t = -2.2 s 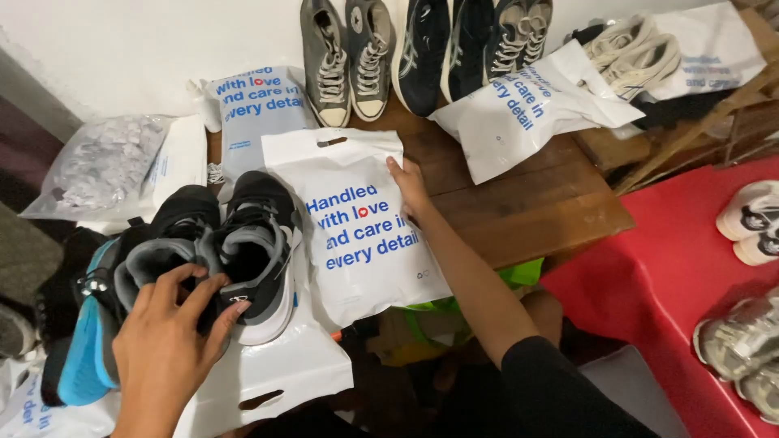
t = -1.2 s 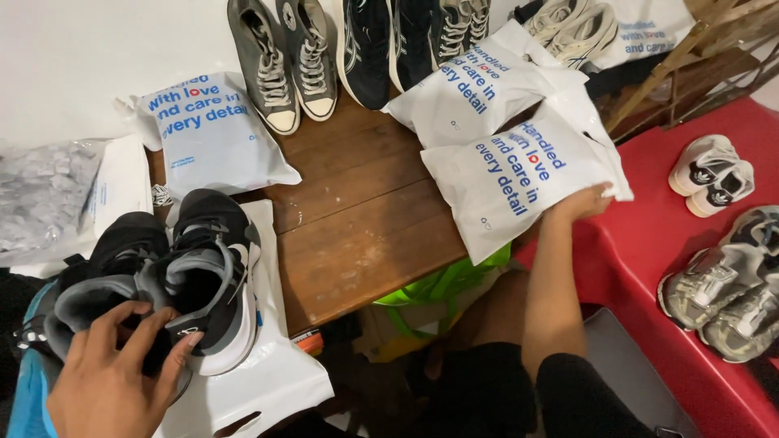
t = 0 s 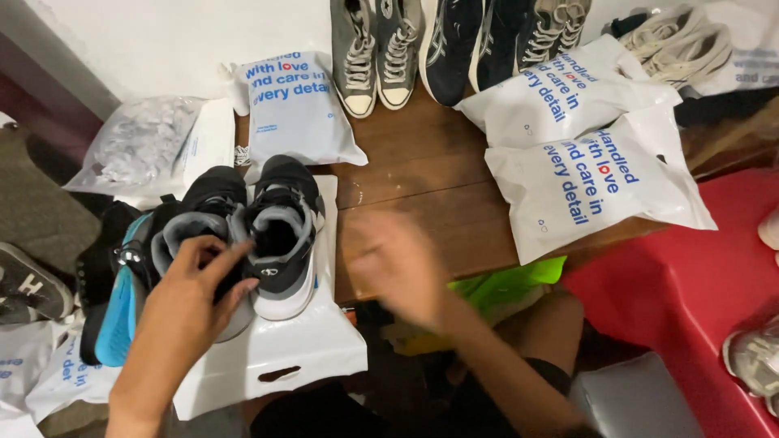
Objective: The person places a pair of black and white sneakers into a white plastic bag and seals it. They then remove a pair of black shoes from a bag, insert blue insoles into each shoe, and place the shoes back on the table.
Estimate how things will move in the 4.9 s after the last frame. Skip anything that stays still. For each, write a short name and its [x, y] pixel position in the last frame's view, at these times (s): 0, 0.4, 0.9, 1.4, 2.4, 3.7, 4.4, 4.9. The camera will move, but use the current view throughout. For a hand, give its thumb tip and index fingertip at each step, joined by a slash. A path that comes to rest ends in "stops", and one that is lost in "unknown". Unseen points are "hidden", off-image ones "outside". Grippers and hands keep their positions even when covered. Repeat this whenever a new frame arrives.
black and white sneaker: [204, 241] [216, 244] [383, 194] [397, 206] stops
black and white sneaker: [282, 235] [286, 225] [445, 188] [454, 200] stops
white printed plastic bag with handle: [207, 144] [207, 144] [207, 144] [207, 144] [207, 144] [201, 140] [188, 138] [187, 131]
left hand: [253, 284]/[249, 241] [231, 278]/[221, 270] [406, 237]/[406, 236] [436, 258]/[429, 231] [293, 252]/[282, 228] [177, 159]/[184, 155] [167, 155]/[169, 150] [169, 153]/[166, 142]
right hand: [359, 257]/[353, 225] [292, 268]/[290, 264] [449, 237]/[458, 220] [464, 245]/[466, 224] [370, 307]/[358, 289] [279, 245]/[264, 226] [223, 180]/[232, 168] [201, 167]/[197, 164]

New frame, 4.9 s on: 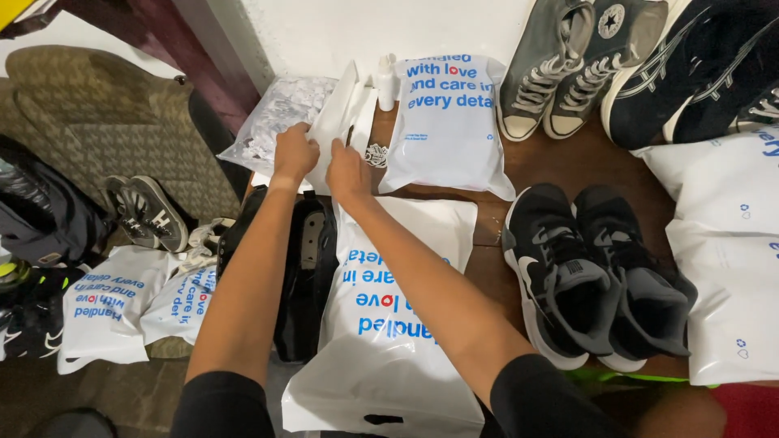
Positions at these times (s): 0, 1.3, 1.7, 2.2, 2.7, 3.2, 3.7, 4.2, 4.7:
white printed plastic bag with handle: [335, 124] [320, 106] [277, 98] [370, 254] [361, 251] [529, 210] [530, 232] [531, 262] [543, 260]
left hand: [311, 141]/[309, 128] [320, 153]/[319, 139] [295, 141]/[304, 133] [221, 155]/[267, 169] [242, 171]/[236, 166] [328, 8]/[307, 9] [547, 329]/[555, 285] [508, 237]/[519, 234] [525, 274]/[569, 255]
right hand: [339, 164]/[336, 160] [346, 84]/[310, 70] [430, 53]/[398, 32] [469, 367]/[465, 338] [469, 312]/[465, 295] [579, 360]/[596, 354] [529, 306]/[516, 301] [527, 319]/[519, 323] [568, 313]/[564, 300]

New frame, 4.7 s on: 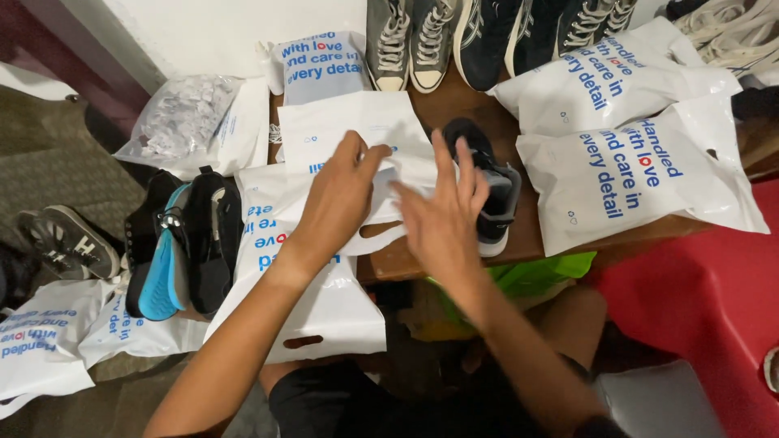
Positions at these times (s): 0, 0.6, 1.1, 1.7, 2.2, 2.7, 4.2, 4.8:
white printed plastic bag with handle: [359, 152] [369, 136] [415, 53] [420, 31] [417, 34] [422, 63] stops
left hand: [360, 173]/[386, 149] [306, 189]/[314, 176] [346, 97]/[348, 100] [382, 129]/[385, 128] [384, 130]/[389, 137] [384, 155]/[388, 159] [378, 162]/[377, 159] [383, 164]/[383, 165]
right hand: [399, 197]/[395, 188] [453, 151]/[453, 155] [504, 70]/[500, 85] [499, 98]/[506, 106] [478, 106]/[488, 105] [487, 128]/[490, 136] [486, 142]/[486, 130] [501, 147]/[503, 145]

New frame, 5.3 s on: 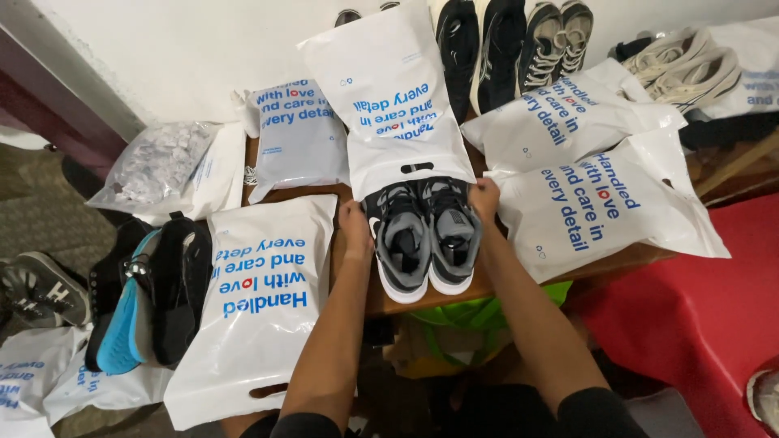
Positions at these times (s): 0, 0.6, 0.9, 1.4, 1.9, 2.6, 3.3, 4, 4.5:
white printed plastic bag with handle: [389, 103] [396, 109] [395, 113] [403, 112] [407, 121] [402, 119] [402, 124] [409, 123] [410, 128]
left hand: [357, 202]/[359, 199] [360, 209]/[367, 206] [355, 208]/[362, 212] [368, 198]/[368, 197] [368, 204]/[366, 209] [361, 217]/[363, 218] [361, 227]/[371, 234] [382, 197]/[385, 194] [367, 219]/[366, 207]
right hand: [474, 183]/[474, 181] [473, 186]/[468, 180] [479, 185]/[477, 191] [472, 186]/[470, 180] [472, 196]/[480, 196] [483, 199]/[483, 199] [487, 207]/[483, 206] [465, 195]/[470, 205] [471, 208]/[474, 205]

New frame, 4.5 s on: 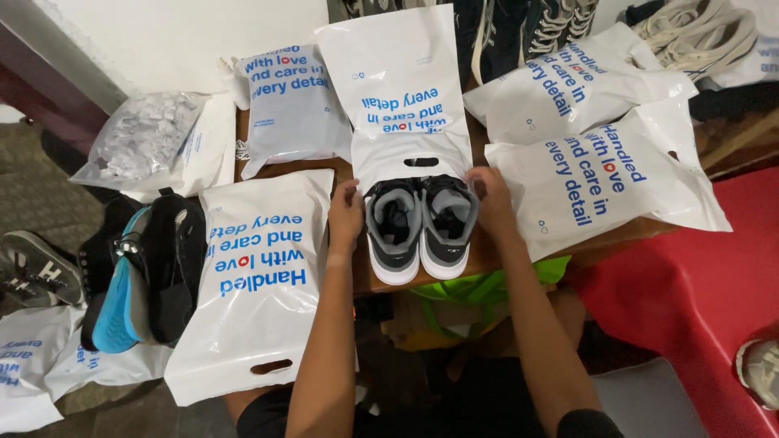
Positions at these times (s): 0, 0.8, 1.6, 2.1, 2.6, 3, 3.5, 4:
white printed plastic bag with handle: [402, 97] [393, 98] [401, 100] [410, 118] [411, 115] [410, 113] [409, 117] [407, 123]
left hand: [358, 194]/[357, 181] [353, 206]/[355, 208] [358, 215]/[366, 226] [356, 203]/[353, 192] [370, 185]/[371, 189] [383, 179]/[385, 180] [385, 195]/[381, 203] [360, 217]/[349, 194]
right hand: [465, 182]/[468, 179] [478, 189]/[477, 188] [487, 198]/[488, 202] [470, 212]/[481, 195] [463, 188]/[458, 189] [448, 184]/[453, 182] [452, 198]/[457, 198] [466, 216]/[465, 188]

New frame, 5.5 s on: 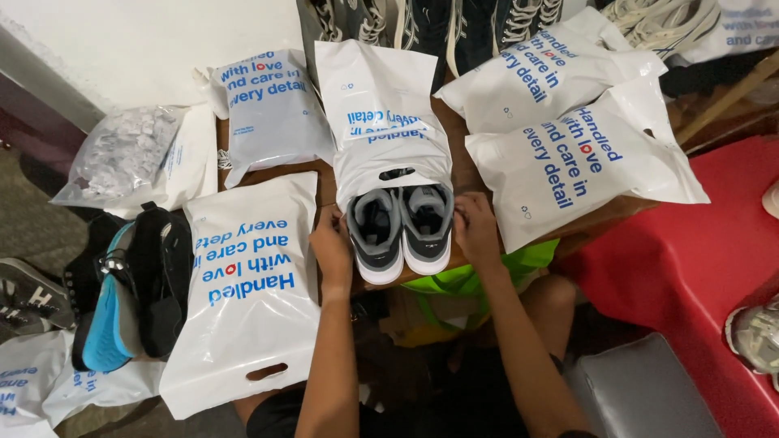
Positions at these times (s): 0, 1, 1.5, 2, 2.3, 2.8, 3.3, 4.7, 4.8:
left hand: [340, 218]/[342, 220] [341, 222]/[342, 220] [342, 218]/[341, 209] [349, 231]/[342, 215] [338, 230]/[341, 225] [340, 214]/[345, 200] [352, 191]/[355, 181] [358, 193]/[367, 182] [336, 200]/[340, 178]
right hand: [458, 209]/[455, 204] [456, 206]/[452, 202] [461, 210]/[456, 209] [459, 208]/[453, 202] [458, 209]/[455, 213] [449, 186]/[441, 181] [439, 183]/[433, 176] [427, 188]/[426, 182] [423, 190]/[424, 175]

